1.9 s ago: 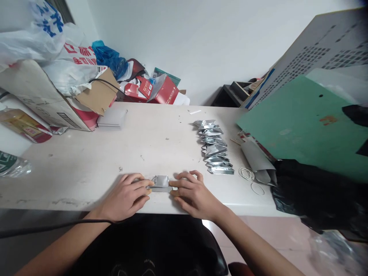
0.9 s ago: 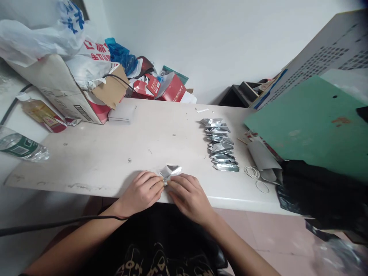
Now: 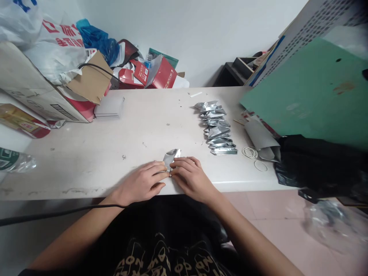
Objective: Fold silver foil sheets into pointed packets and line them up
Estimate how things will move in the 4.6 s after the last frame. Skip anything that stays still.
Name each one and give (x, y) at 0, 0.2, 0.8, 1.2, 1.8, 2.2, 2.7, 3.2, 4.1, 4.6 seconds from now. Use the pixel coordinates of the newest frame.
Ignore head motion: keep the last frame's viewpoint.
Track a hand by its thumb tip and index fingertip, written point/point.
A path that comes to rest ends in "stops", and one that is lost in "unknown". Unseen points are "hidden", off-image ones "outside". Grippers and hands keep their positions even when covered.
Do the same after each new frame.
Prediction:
folded silver foil packet: (171, 159) (171, 160) (170, 159) (170, 159) (170, 158) (171, 158) (173, 161) (171, 165) (171, 174) (175, 174)
left hand: (164, 183)/(173, 176) (166, 182)/(173, 176) (166, 183)/(172, 177) (166, 183)/(173, 177) (166, 184)/(173, 177) (166, 182)/(173, 176) (163, 182)/(169, 178) (161, 184)/(166, 181) (172, 201)/(169, 170) (176, 201)/(179, 171)
right hand: (176, 174)/(169, 175) (175, 173)/(171, 172) (174, 172)/(174, 172) (174, 172)/(174, 172) (174, 170)/(175, 172) (174, 170)/(176, 170) (181, 175)/(173, 169) (184, 172)/(176, 166) (181, 193)/(172, 188) (177, 189)/(173, 186)

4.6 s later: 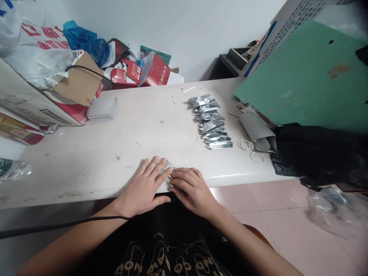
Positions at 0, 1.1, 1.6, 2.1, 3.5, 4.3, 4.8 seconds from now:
folded silver foil packet: (170, 172) (169, 161) (171, 162) (170, 162) (164, 169) (164, 175) (165, 182)
left hand: (172, 199)/(174, 168) (169, 173)/(169, 174) (169, 172)/(167, 175) (167, 174)/(166, 176) (152, 178)/(159, 176) (155, 195)/(159, 183) (151, 192)/(158, 185)
right hand: (172, 187)/(168, 184) (176, 174)/(173, 170) (184, 179)/(172, 168) (186, 184)/(169, 173) (178, 189)/(169, 173) (182, 189)/(170, 179) (178, 191)/(174, 187)

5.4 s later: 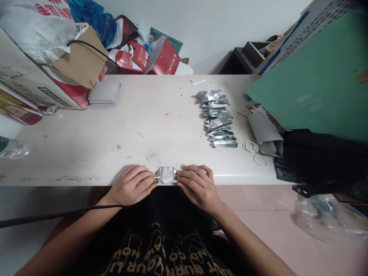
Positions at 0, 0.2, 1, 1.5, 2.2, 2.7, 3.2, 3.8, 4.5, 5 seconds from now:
folded silver foil packet: (166, 175) (166, 174) (165, 168) (164, 169) (165, 166) (164, 165) (166, 164) (158, 159) stops
left hand: (154, 182)/(158, 180) (154, 182)/(159, 180) (149, 175)/(158, 174) (147, 172)/(157, 173) (151, 165)/(154, 169) (152, 161)/(152, 164) (167, 184)/(172, 168) (157, 182)/(156, 161) (154, 182)/(157, 161) (159, 180)/(158, 158)
right hand: (179, 181)/(176, 180) (179, 180)/(176, 180) (182, 180)/(169, 173) (181, 175)/(172, 174) (178, 167)/(174, 161) (175, 163)/(179, 167) (176, 163)/(172, 166) (179, 183)/(171, 166) (164, 184)/(158, 163) (166, 185)/(161, 166)

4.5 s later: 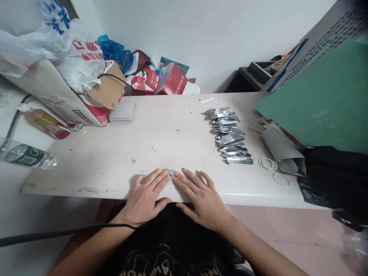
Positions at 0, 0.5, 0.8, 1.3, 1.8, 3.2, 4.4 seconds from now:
folded silver foil packet: (170, 173) (172, 172) (171, 172) (174, 178) (225, 169) (234, 162) (232, 152)
left hand: (168, 196)/(171, 175) (173, 195)/(172, 172) (168, 198)/(169, 171) (151, 191)/(166, 182) (211, 188)/(221, 173) (220, 171)/(224, 160) (207, 160)/(212, 142)
right hand: (178, 200)/(172, 177) (180, 201)/(174, 180) (190, 201)/(175, 178) (190, 202)/(180, 181) (217, 192)/(220, 170) (244, 169)/(241, 164) (234, 164)/(233, 152)

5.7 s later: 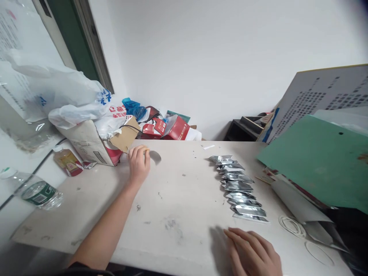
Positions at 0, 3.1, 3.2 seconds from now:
silver foil sheet: (153, 156) (176, 173) (177, 174)
left hand: (147, 152)/(149, 151) (159, 151)/(164, 143) (159, 152)/(162, 146)
right hand: (224, 241)/(219, 229) (181, 172)/(185, 177) (182, 172)/(186, 178)

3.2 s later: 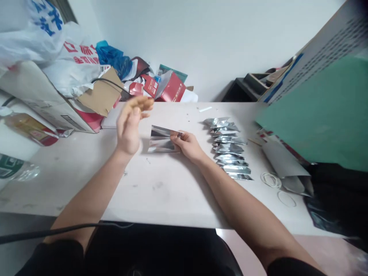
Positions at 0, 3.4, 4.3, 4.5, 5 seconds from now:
silver foil sheet: (164, 139) (163, 170) (163, 149) stops
left hand: (137, 110)/(144, 104) (170, 186)/(171, 156) (161, 156)/(167, 154) stops
right hand: (169, 137)/(174, 143) (173, 181)/(166, 176) (174, 156)/(166, 153) stops

